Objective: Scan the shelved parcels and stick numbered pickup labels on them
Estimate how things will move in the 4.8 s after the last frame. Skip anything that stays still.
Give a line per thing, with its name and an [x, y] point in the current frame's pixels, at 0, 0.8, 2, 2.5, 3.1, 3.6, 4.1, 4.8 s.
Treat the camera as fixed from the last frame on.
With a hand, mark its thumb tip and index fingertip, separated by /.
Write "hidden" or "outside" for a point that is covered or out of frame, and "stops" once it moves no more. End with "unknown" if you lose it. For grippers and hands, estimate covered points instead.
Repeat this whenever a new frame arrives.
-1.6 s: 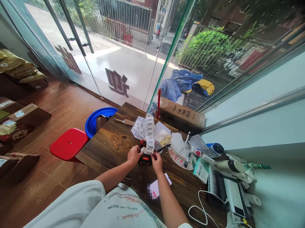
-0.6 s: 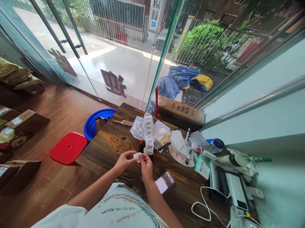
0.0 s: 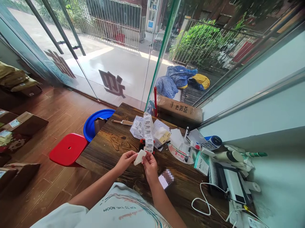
white tissue: [140, 157] [141, 155] [140, 159] [142, 159] [142, 160] [144, 162] [142, 162] [145, 160]
left hand: [138, 155]/[137, 158] [138, 154]/[132, 157] [138, 161]/[138, 154] [141, 152]/[142, 158] [141, 152]/[142, 160] [143, 165]/[145, 159] [142, 161]/[140, 161] [143, 159]/[141, 158]
right hand: [143, 156]/[145, 152] [144, 157]/[146, 158] [144, 160]/[145, 157] [146, 157]/[142, 156] [145, 156]/[147, 156] [145, 158]/[147, 156] [145, 159]/[143, 158] [144, 160]/[143, 159]

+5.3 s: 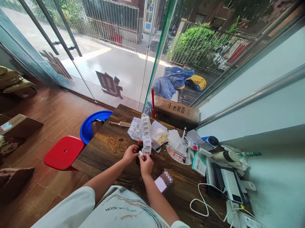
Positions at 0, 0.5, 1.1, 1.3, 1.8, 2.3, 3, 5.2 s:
strip of numbered labels: [146, 134] [146, 134] [146, 133] [146, 134] [146, 134] [145, 135] [147, 134] [147, 128]
smartphone: [163, 182] [163, 182] [163, 182] [163, 182] [163, 182] [163, 182] [160, 184] [182, 190]
left hand: [139, 150]/[138, 149] [138, 148]/[137, 147] [139, 147]/[142, 144] [139, 148]/[142, 146] [139, 154]/[142, 154] [138, 157]/[143, 154] [151, 144]/[151, 145] [154, 131]/[146, 131]
right hand: [140, 154]/[141, 156] [139, 149]/[140, 150] [144, 152]/[147, 151] [150, 150]/[151, 150] [151, 154]/[152, 155] [151, 157]/[149, 153] [160, 182]/[167, 187] [163, 190]/[174, 182]

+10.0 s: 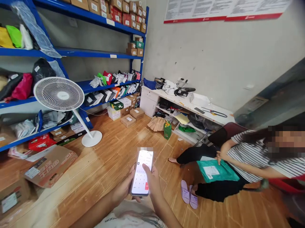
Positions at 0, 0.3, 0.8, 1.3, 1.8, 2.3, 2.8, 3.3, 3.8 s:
smartphone: [142, 172] [151, 165] [153, 156] [142, 149] [142, 145] [145, 145] [143, 145] [145, 144] [150, 143]
right hand: [143, 163]/[143, 163] [154, 158]/[152, 158] [155, 152]/[152, 151] [147, 150]/[143, 146] [147, 149]/[143, 142] [144, 141]/[143, 143] [147, 150]/[144, 144] [149, 145]/[145, 142] [154, 141]/[150, 142]

